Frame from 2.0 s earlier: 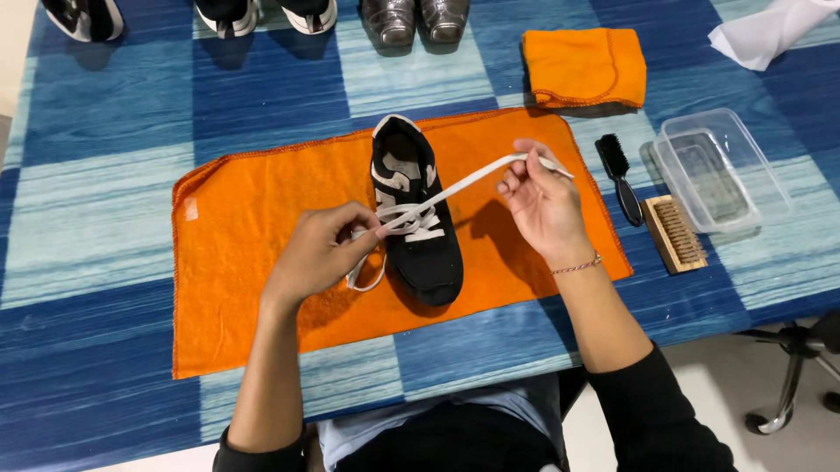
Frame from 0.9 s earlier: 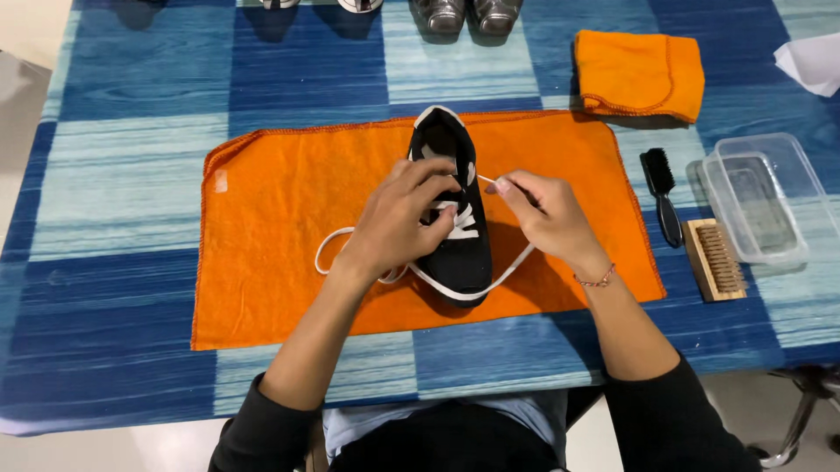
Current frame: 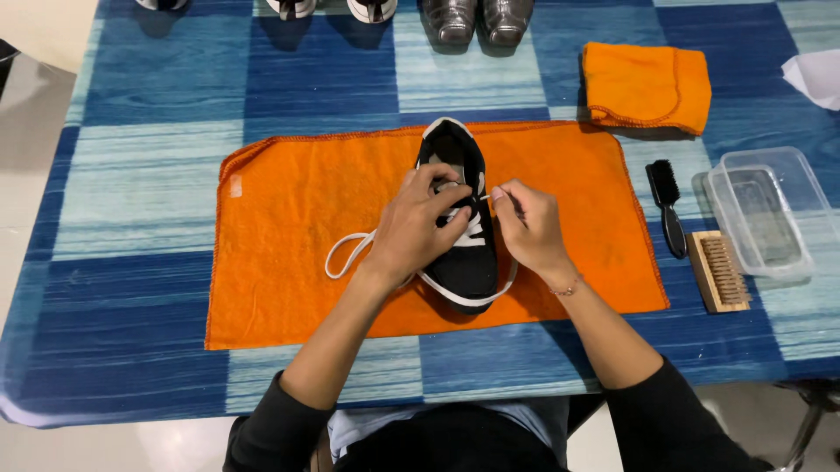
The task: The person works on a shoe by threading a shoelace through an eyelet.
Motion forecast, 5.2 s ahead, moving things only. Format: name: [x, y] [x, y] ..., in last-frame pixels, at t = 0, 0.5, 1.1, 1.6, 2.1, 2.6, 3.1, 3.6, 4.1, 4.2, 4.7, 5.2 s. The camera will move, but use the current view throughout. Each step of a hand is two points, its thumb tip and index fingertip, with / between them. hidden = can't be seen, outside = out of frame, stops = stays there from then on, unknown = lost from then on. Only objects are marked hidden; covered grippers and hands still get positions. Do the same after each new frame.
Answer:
white shoelace: [466, 232] [466, 232] [463, 231] [458, 228] stops
left hand: [468, 212]/[470, 194] [464, 206]/[469, 197] [453, 207]/[452, 208] [444, 210]/[441, 213] [442, 196]/[438, 210] [455, 201]/[448, 200] [420, 216]/[414, 224] [418, 211]/[417, 221] [430, 221]/[423, 220] [443, 226]/[435, 212] [439, 217]/[436, 214] [434, 209]/[427, 216]
right hand: [500, 192]/[496, 212] [487, 198]/[484, 218] [480, 204]/[478, 216] [485, 205]/[481, 213] [467, 224]/[480, 195] [467, 223]/[459, 193] [468, 226]/[470, 198] [466, 227]/[468, 202] [468, 229]/[466, 194] [473, 245]/[465, 204] [477, 296]/[472, 299] [537, 225]/[540, 227]

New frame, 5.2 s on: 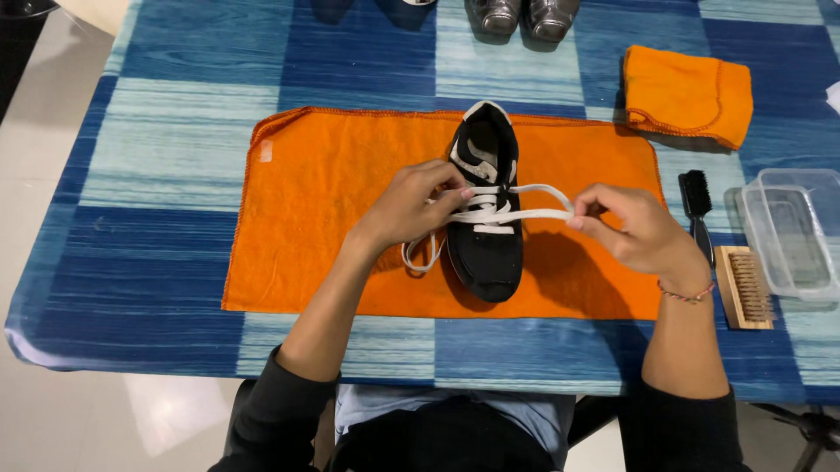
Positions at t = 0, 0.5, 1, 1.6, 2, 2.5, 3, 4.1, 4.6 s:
white shoelace: [486, 214] [492, 213] [477, 211] [459, 212] [463, 209] [469, 208] [493, 214] [498, 211] [488, 209]
right hand: [573, 220]/[574, 223] [587, 200]/[594, 199] [493, 250]/[494, 219] [464, 239]/[465, 232] [472, 228]/[474, 231] [488, 220]/[484, 227] [605, 163]/[601, 163] [578, 237]/[576, 230] [510, 195]/[494, 181]

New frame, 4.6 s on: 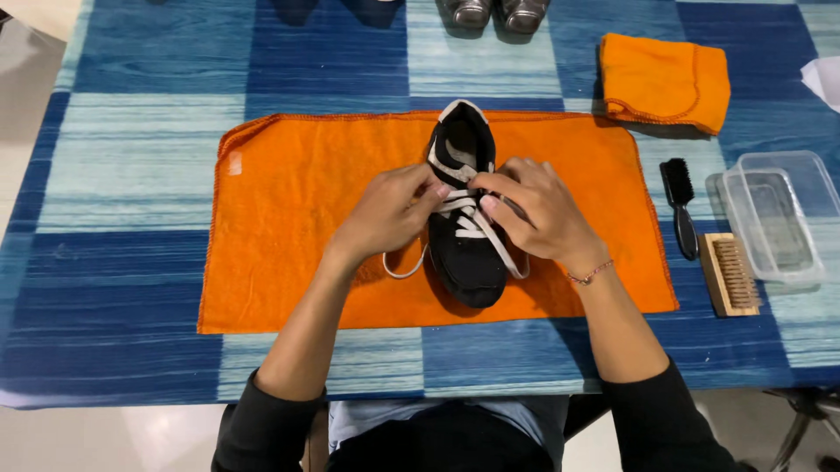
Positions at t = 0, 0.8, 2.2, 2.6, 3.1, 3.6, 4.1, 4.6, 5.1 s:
left hand: [445, 191]/[435, 197] [447, 204]/[441, 180] [463, 200]/[456, 197] [439, 196]/[435, 198] [437, 194]/[430, 201] [467, 212]/[449, 191] [449, 193]/[436, 193] [438, 197]/[441, 181] [458, 198]/[449, 186]
right hand: [487, 197]/[470, 183] [494, 196]/[478, 180] [486, 207]/[476, 177] [486, 209]/[479, 183] [507, 197]/[476, 182] [504, 200]/[473, 180] [506, 196]/[478, 179] [513, 194]/[483, 177] [512, 201]/[503, 151]

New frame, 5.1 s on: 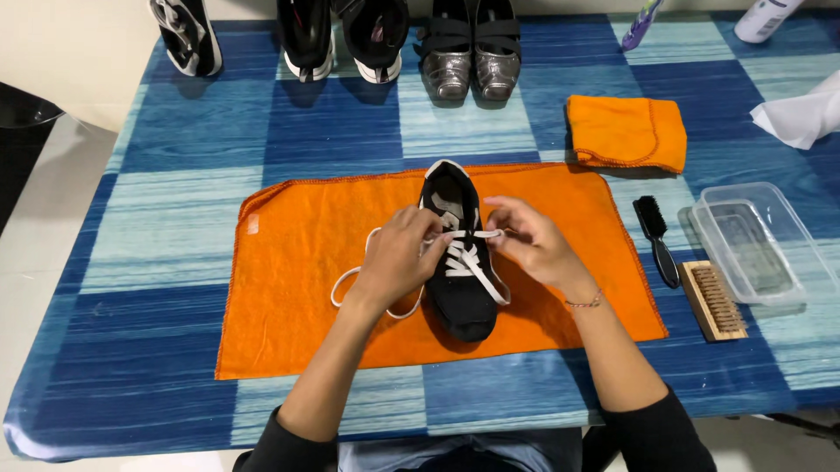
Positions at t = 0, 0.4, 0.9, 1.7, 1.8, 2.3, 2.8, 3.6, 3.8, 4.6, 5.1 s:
left hand: [449, 243]/[439, 233] [444, 242]/[434, 242] [428, 239]/[418, 246] [436, 246]/[426, 248] [456, 251]/[448, 241] [429, 244]/[429, 243] [453, 240]/[444, 242] [451, 244]/[439, 244] [440, 243]/[431, 245] [450, 242]/[445, 240] [433, 238]/[435, 243]
right hand: [499, 243]/[486, 200] [500, 235]/[487, 222] [487, 249]/[463, 224] [493, 230]/[465, 226] [499, 223]/[457, 222] [509, 219]/[460, 222] [501, 224]/[456, 224] [508, 223]/[458, 224] [512, 222]/[461, 226] [501, 226]/[464, 217] [479, 225]/[468, 213]

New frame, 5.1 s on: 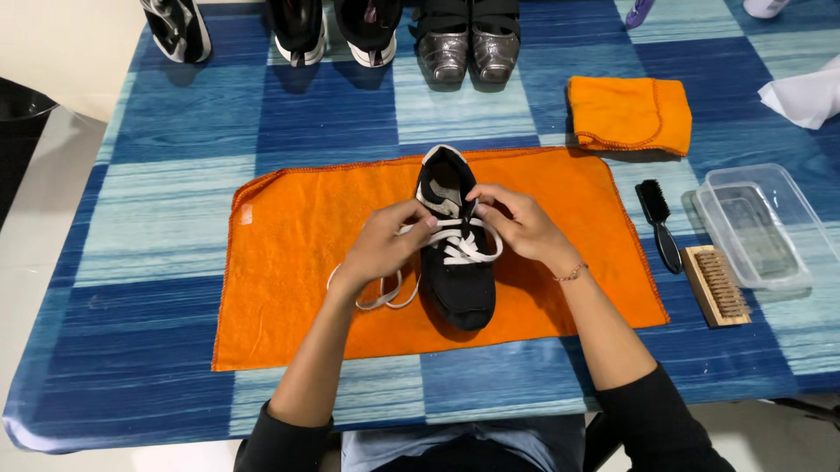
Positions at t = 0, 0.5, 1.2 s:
white shoelace: [457, 241] [457, 241] [432, 238]
left hand: [430, 225]/[432, 230] [432, 229]/[435, 229] [363, 172]/[402, 188]

